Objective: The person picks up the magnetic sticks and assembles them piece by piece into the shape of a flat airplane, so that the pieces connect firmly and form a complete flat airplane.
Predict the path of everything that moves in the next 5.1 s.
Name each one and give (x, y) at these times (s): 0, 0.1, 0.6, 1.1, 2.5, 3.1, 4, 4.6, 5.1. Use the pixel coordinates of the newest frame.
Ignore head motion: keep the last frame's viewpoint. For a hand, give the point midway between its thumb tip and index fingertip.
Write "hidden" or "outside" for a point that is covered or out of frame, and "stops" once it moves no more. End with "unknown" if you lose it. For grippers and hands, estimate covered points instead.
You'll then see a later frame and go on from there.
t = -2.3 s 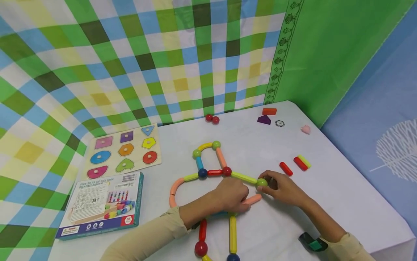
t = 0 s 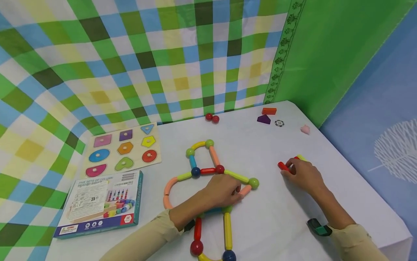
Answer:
short red magnetic stick: (284, 167) (280, 169) (262, 175) stops
short red magnetic stick: (296, 159) (296, 159) (296, 159) (296, 159) (267, 190) (265, 193) stops
red magnetic ball: (216, 119) (216, 119) (216, 119) (216, 119) (216, 119) (216, 119) (214, 120) (263, 160) (270, 166)
right hand: (287, 171) (283, 172) (266, 177) (269, 173) (269, 192) (248, 146) (217, 120) (265, 161) (272, 168)

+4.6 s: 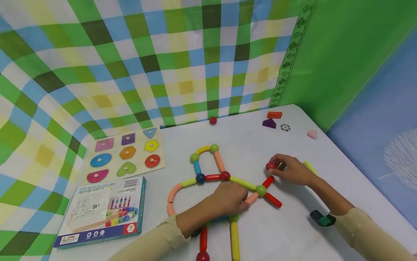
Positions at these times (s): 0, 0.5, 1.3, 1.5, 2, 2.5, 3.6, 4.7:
red magnetic ball: (270, 167) (280, 175) (282, 177) (282, 179) (279, 177) stops
red magnetic ball: (213, 120) (213, 120) (213, 120) (213, 120) (213, 120) (213, 122) (258, 149) (290, 211)
left hand: (249, 206) (255, 201) (263, 195) stops
right hand: (271, 168) (279, 175) (278, 176) (278, 176) (265, 155) (222, 122) (259, 151) (289, 211)

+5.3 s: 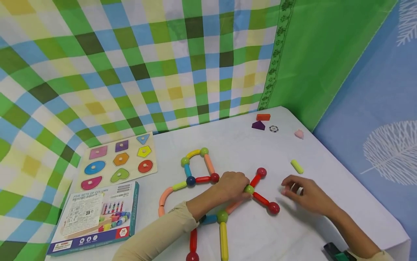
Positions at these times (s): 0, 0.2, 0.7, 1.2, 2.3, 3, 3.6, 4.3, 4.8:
red magnetic ball: (273, 208) (273, 208) (273, 208) (273, 208) (267, 205) (270, 197) stops
short lime magnetic stick: (297, 167) (296, 166) (282, 171) (264, 179) (262, 181) (262, 181) (262, 181) (264, 184) (265, 186)
right hand: (286, 190) (300, 168) (285, 173) (267, 180) (269, 205) (271, 200) (267, 178) (266, 181) (267, 185)

